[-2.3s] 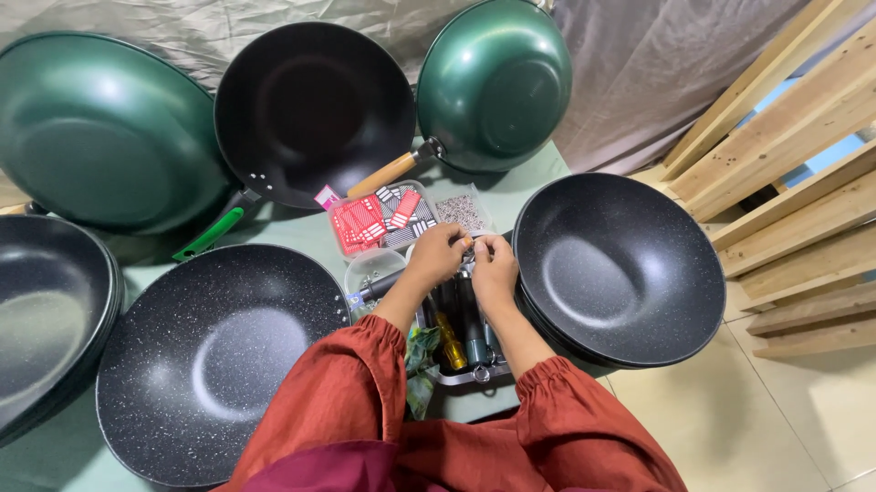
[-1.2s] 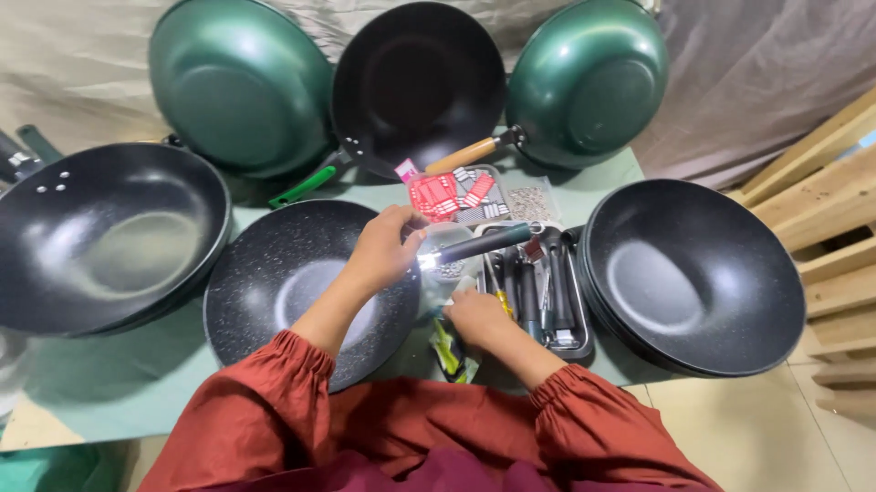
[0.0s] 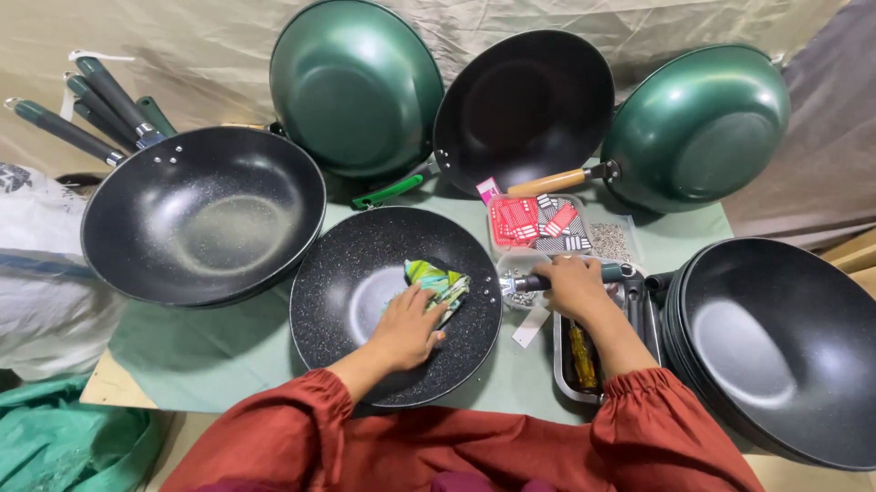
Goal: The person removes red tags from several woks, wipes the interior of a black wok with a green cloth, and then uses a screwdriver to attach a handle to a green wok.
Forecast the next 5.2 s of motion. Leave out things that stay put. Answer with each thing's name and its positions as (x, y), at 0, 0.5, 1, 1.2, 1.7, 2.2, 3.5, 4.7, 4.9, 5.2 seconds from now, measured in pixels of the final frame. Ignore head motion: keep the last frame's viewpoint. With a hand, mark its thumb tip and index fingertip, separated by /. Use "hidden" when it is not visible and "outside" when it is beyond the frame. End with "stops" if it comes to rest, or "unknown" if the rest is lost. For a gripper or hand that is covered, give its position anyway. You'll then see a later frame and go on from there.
green patterned cloth: (435, 286) (384, 267) (401, 349) (448, 333) (398, 252) (378, 334) (404, 357) (384, 348) (445, 356) (471, 303)
left hand: (442, 334)/(442, 307) (399, 266)/(398, 269) (400, 351)/(393, 334) (442, 356)/(454, 331) (404, 276)/(411, 259) (385, 323)/(380, 321) (410, 363)/(402, 367) (385, 342)/(374, 344) (440, 376)/(436, 353) (481, 333)/(475, 303)
right hand: (548, 297)/(533, 275) (546, 298)/(533, 279) (548, 303)/(536, 283) (550, 307)/(536, 286) (553, 310)/(538, 289) stops

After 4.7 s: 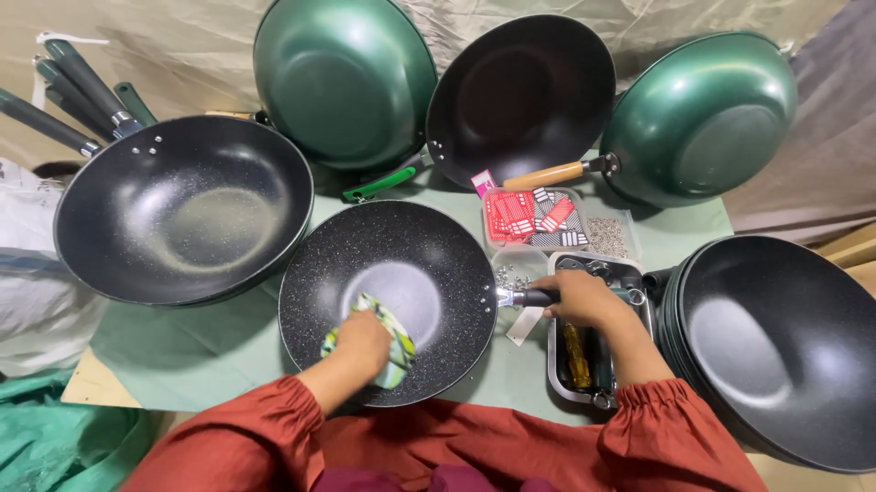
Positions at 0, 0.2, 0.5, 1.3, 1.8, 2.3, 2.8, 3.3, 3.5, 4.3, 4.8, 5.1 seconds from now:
speckled black wok with green exterior: (387, 303) (390, 302) (392, 306) (389, 303) (393, 305) (391, 303) (397, 303) (397, 303) (400, 306) (404, 316) (404, 311) (403, 306)
green patterned cloth: (379, 342) (440, 351) (468, 299) (377, 303) (447, 306) (378, 206) (327, 245) (422, 379) (502, 356) (410, 212) (330, 250) (312, 313)
left hand: (380, 335)/(369, 337) (435, 371)/(432, 348) (477, 330)/(472, 298) (390, 330)/(378, 296) (457, 336)/(456, 305) (387, 235)/(394, 206) (337, 275)/(331, 251) (428, 390)/(422, 370) (513, 391)/(495, 333) (408, 213)/(406, 206) (313, 258)/(306, 239) (292, 318)/(289, 298)
right hand: (544, 312)/(531, 289) (544, 312)/(531, 290) (549, 311)/(535, 289) (544, 314)/(533, 291) (549, 317)/(536, 292) (549, 318)/(534, 294) (551, 331)/(540, 304) (549, 338)/(537, 304) (551, 338)/(539, 307) (557, 331)/(543, 305) (554, 327)/(543, 302) (554, 324)/(543, 300)

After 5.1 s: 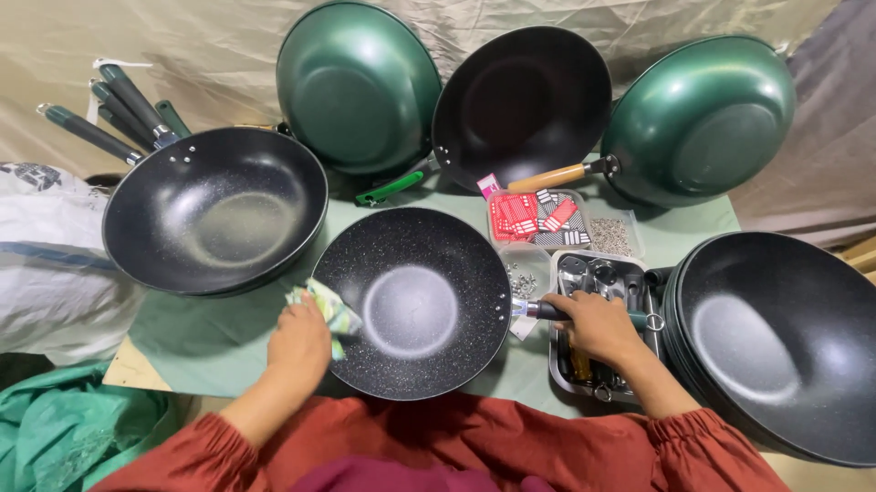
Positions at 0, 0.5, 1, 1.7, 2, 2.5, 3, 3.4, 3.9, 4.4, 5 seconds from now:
green patterned cloth: (326, 310) (418, 394) (523, 302) (402, 205) (365, 260) (466, 338) (419, 252) (400, 333) (488, 286) (383, 267) (475, 338)
left hand: (307, 315)/(305, 296) (389, 397)/(388, 394) (531, 330)/(526, 290) (411, 223)/(394, 195) (366, 285)/(361, 250) (436, 363)/(463, 330) (414, 267)/(411, 259) (390, 334)/(385, 331) (475, 312)/(486, 292) (371, 283)/(373, 267) (464, 360)/(474, 341)
right hand: (555, 320)/(545, 298) (557, 324)/(545, 298) (558, 322)/(548, 299) (552, 315)/(542, 291) (550, 316)/(541, 291) (549, 319)/(542, 292) (554, 316)/(541, 292) (550, 316)/(539, 292) (551, 317)/(540, 293) (553, 317)/(542, 293) (609, 331)/(610, 302)

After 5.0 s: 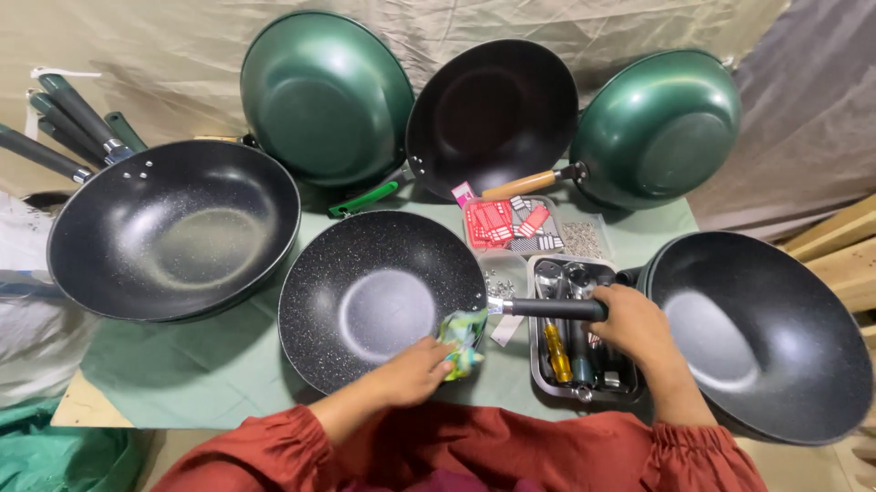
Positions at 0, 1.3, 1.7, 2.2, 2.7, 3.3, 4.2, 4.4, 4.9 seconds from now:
green patterned cloth: (460, 342) (505, 269) (631, 260) (544, 268) (602, 261) (544, 265) (632, 252) (576, 247) (528, 259)
left hand: (451, 364)/(459, 345) (509, 295)/(512, 272) (638, 282)/(641, 230) (551, 297)/(546, 268) (595, 277)/(594, 249) (568, 275)/(558, 258) (654, 275)/(645, 243) (589, 261)/(576, 257) (542, 271)/(530, 262)
right hand: (590, 328)/(588, 300) (655, 251)/(622, 244) (663, 257)/(622, 256) (670, 257)/(627, 247) (667, 255)/(626, 242) (652, 255)/(621, 247) (653, 264)/(615, 270) (637, 256)/(621, 248) (674, 261)/(622, 247)

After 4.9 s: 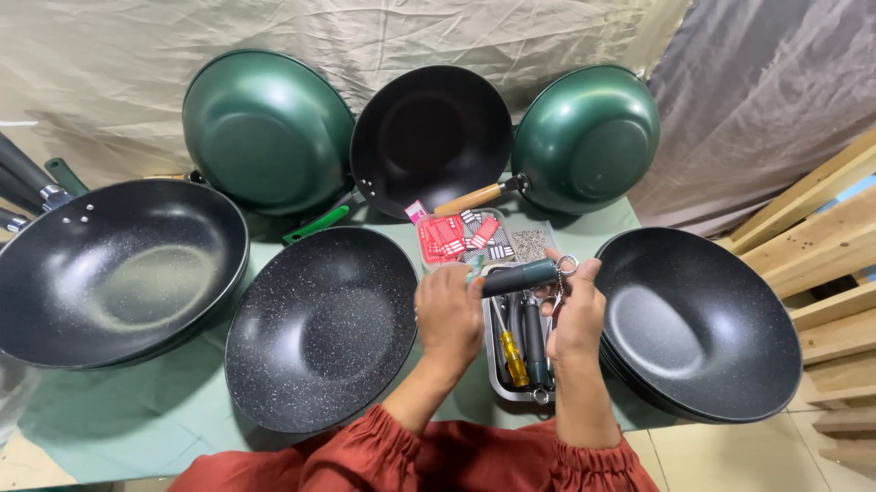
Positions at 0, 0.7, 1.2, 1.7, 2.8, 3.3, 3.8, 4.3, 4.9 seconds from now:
speckled black wok with green exterior: (323, 328) (325, 328) (324, 327) (328, 327) (327, 327) (326, 329) (317, 328) (321, 328) (336, 345)
green patterned cloth: (467, 269) (517, 262) (462, 274) (540, 262) (561, 250) (538, 261) (433, 273) (380, 373) (363, 341)
left hand: (480, 279)/(471, 272) (526, 278)/(517, 265) (482, 287)/(468, 276) (556, 282)/(543, 257) (587, 274)/(582, 263) (549, 295)/(544, 265) (450, 316)/(441, 283) (370, 406)/(378, 384) (367, 352)/(357, 341)
right hand: (594, 259)/(552, 251) (552, 263)/(552, 254) (551, 262)/(549, 251) (564, 260)/(555, 252) (620, 263)/(558, 254) (549, 255)/(536, 269) (538, 265)/(538, 252) (540, 263)/(539, 252) (553, 251)/(554, 258)

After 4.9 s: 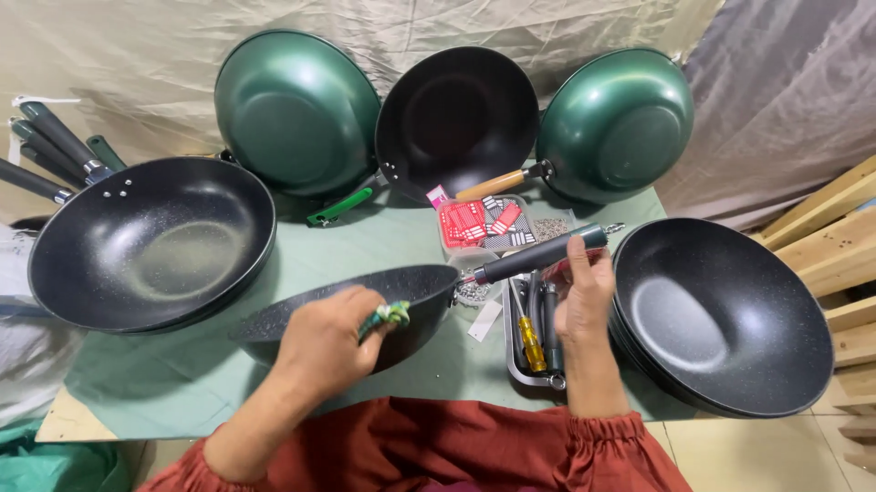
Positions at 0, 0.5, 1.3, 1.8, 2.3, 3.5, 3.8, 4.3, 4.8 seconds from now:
speckled black wok with green exterior: (359, 320) (371, 296) (388, 285) (396, 298) stops
green patterned cloth: (385, 317) (386, 218) (406, 151) (389, 258) (362, 218) (431, 237) (388, 213) (320, 276) (408, 282)
left hand: (388, 328)/(379, 317) (400, 233)/(388, 228) (406, 162)/(398, 146) (403, 287)/(386, 271) (373, 244)/(367, 223) (449, 281)/(443, 248) (404, 234)/(396, 217) (329, 284)/(313, 278) (425, 335)/(423, 292)
right hand: (577, 235)/(577, 242) (457, 271)/(470, 266) (479, 263)/(471, 281) (485, 272)/(473, 287) (491, 277)/(480, 291) (500, 269)/(481, 278) (493, 267)/(476, 275) (507, 264)/(481, 265) (524, 264)/(478, 251)

